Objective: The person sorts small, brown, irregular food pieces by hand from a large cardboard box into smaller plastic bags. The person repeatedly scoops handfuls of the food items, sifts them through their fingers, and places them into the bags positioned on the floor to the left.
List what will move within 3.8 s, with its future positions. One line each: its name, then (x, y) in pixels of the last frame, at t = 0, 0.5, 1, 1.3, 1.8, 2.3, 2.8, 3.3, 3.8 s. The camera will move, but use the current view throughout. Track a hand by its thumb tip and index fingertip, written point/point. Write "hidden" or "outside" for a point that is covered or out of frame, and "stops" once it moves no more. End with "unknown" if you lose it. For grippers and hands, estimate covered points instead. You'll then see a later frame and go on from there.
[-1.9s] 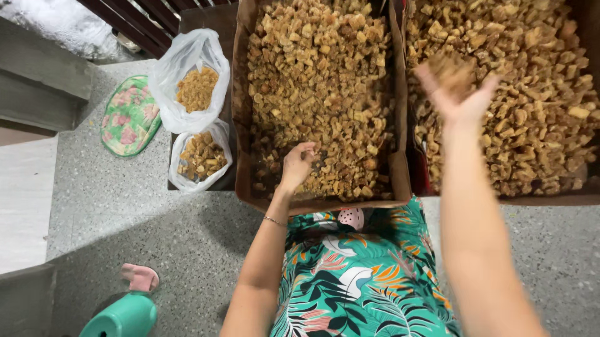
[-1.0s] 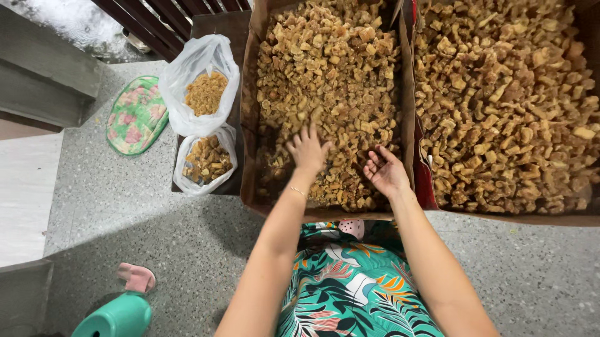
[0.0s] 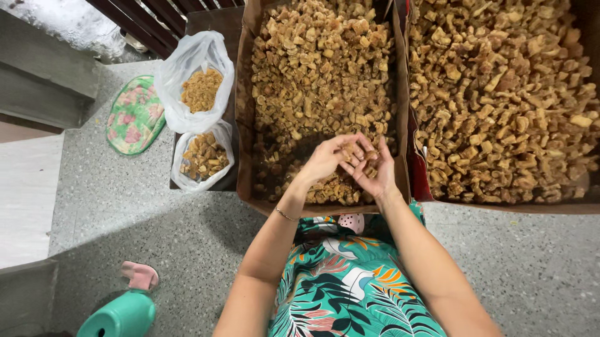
handful of brown food pieces: (362, 159) (372, 160) (373, 160) (374, 162) (375, 159) (380, 156) (375, 159) (363, 163) (373, 155)
small brown food piece: hidden hidden hidden hidden (294, 131) (193, 153) hidden hidden hidden
left hand: (346, 153)/(357, 140) (347, 151)/(355, 130) (291, 114)/(295, 108) (291, 122)/(289, 112) (291, 129)/(296, 127) (202, 148)/(194, 146) (317, 112)/(319, 100) (368, 134)/(361, 107) (335, 163)/(337, 138)
right hand: (384, 137)/(358, 132) (398, 134)/(357, 131) (389, 137)/(373, 140) (383, 141)/(373, 146) (384, 140)/(375, 143) (387, 137)/(380, 139) (384, 141)/(374, 140) (373, 146)/(362, 145) (384, 138)/(376, 137)

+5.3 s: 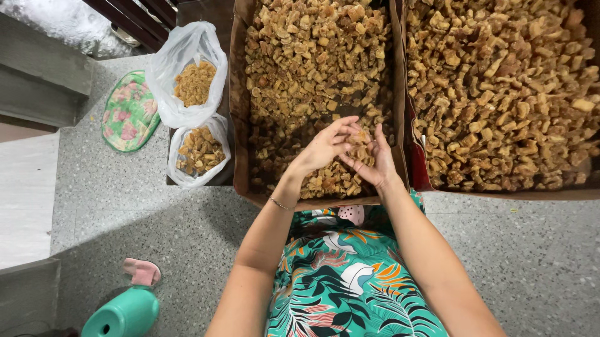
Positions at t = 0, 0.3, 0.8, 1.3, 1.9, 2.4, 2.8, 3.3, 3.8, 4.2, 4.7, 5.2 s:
handful of brown food pieces: (362, 150) (363, 148) (369, 145) (367, 146) (366, 146) (372, 146) (371, 142) (372, 141) (369, 142) (372, 148) stops
left hand: (348, 147)/(357, 118) (351, 140)/(356, 110) (332, 148)/(330, 126) (322, 141)/(323, 129) (349, 140)/(350, 120) (325, 155)/(324, 148) (323, 143)/(320, 136) (322, 143)/(326, 140) (335, 142)/(332, 141) (363, 149)/(379, 135) (358, 157)/(377, 129) (332, 164)/(327, 139)
right hand: (381, 125)/(353, 126) (382, 125)/(355, 127) (384, 130)/(367, 119) (379, 128)/(368, 127) (389, 126)/(362, 122) (380, 129)/(372, 123) (395, 126)/(371, 119) (395, 126)/(372, 119) (390, 125)/(372, 120) (388, 125)/(365, 118) (391, 128)/(370, 118) (390, 125)/(370, 122)

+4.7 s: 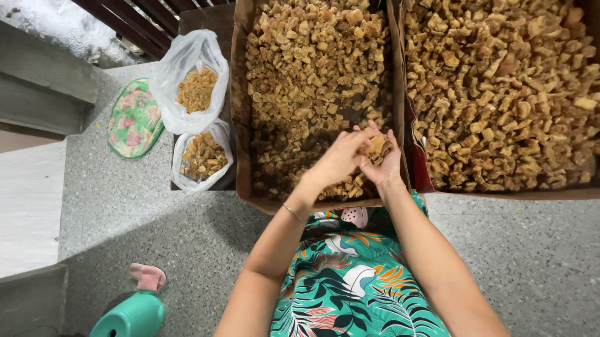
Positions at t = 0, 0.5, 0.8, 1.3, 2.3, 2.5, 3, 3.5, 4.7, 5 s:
handful of brown food pieces: (375, 147) (372, 151) (444, 76) hidden hidden hidden hidden hidden hidden hidden
left hand: (358, 159)/(377, 132) (333, 166)/(328, 142) (332, 189)/(319, 161) (329, 198)/(326, 169) (326, 150)/(333, 135) (347, 174)/(344, 150) (370, 184)/(364, 149) (347, 178)/(347, 158) (365, 140)/(371, 129) (356, 135)/(363, 121)
right hand: (391, 130)/(371, 120) (390, 128)/(370, 124) (486, 59)/(455, 65) (386, 113)/(379, 116) (388, 129)/(371, 120) (380, 135)/(375, 122) (397, 129)/(380, 120) (394, 129)/(377, 121) (394, 127)/(365, 127) (393, 127)/(365, 125)

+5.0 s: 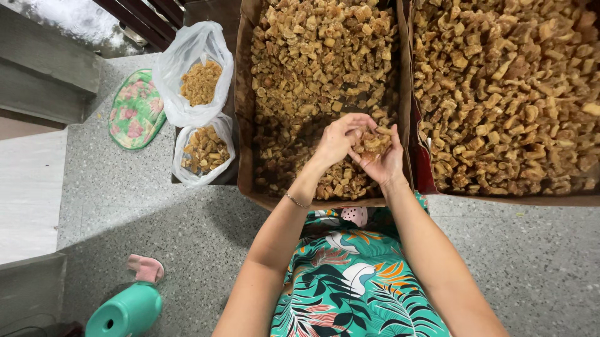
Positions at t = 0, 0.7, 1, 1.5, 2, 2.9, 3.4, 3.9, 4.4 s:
handful of brown food pieces: (373, 143) (373, 144) (372, 145) (369, 144) (409, 133) hidden hidden hidden hidden
handful of brown food pieces: hidden hidden hidden hidden hidden (362, 155) (373, 153) stops
left hand: (360, 132)/(367, 118) (355, 137)/(366, 127) (361, 138)/(363, 134) (347, 132)/(345, 119) (319, 154)/(319, 143) (343, 154)/(347, 151) (285, 152)/(287, 147) (282, 153)/(285, 149) (291, 144)/(289, 151)
right hand: (397, 125)/(369, 122) (391, 126)/(368, 124) (388, 127)/(362, 123) (389, 126)/(366, 118) (428, 111)/(414, 112) (369, 132)/(357, 137) (376, 135)/(371, 136) stops

